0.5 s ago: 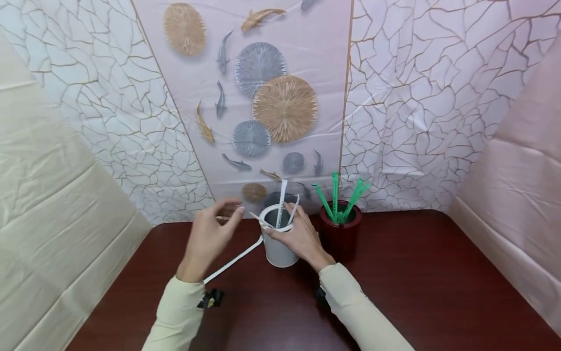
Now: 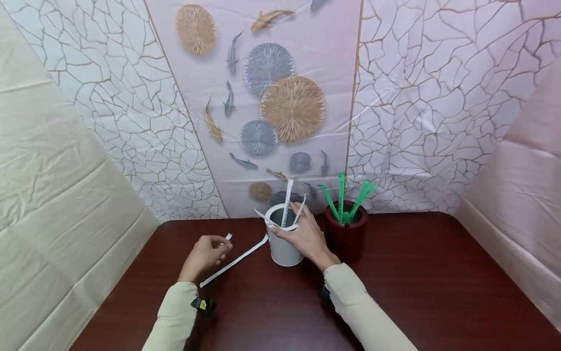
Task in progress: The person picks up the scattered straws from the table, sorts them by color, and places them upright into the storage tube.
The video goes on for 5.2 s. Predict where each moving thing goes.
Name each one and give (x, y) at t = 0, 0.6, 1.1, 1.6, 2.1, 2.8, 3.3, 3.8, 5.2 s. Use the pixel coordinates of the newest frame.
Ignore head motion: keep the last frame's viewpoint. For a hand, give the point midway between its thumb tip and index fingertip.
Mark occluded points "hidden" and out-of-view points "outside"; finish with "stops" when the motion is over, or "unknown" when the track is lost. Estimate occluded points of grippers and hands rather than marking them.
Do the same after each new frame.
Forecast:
white wrapped straw: (236, 261) (238, 260) (236, 230) (228, 166) (263, 197) (274, 209) stops
white wrapped straw: (200, 265) (200, 265) (200, 265) (200, 265) (200, 265) (200, 265) (200, 265) (204, 262) (207, 239)
left hand: (237, 245) (241, 262) (241, 232) (238, 170) (273, 203) (267, 196) (225, 222) (209, 258) (215, 235)

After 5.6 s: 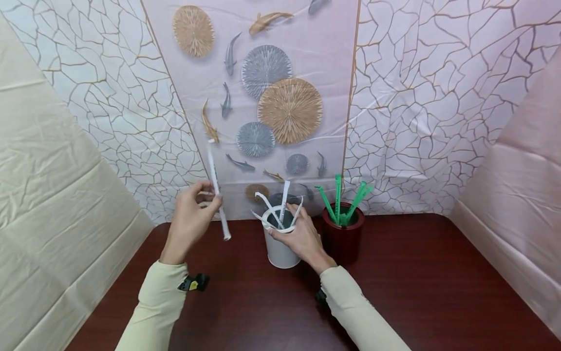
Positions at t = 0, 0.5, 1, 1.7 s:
white wrapped straw: (217, 191) (256, 197) (266, 214) (272, 222)
left hand: (227, 192) (268, 199) (275, 214) (274, 212)

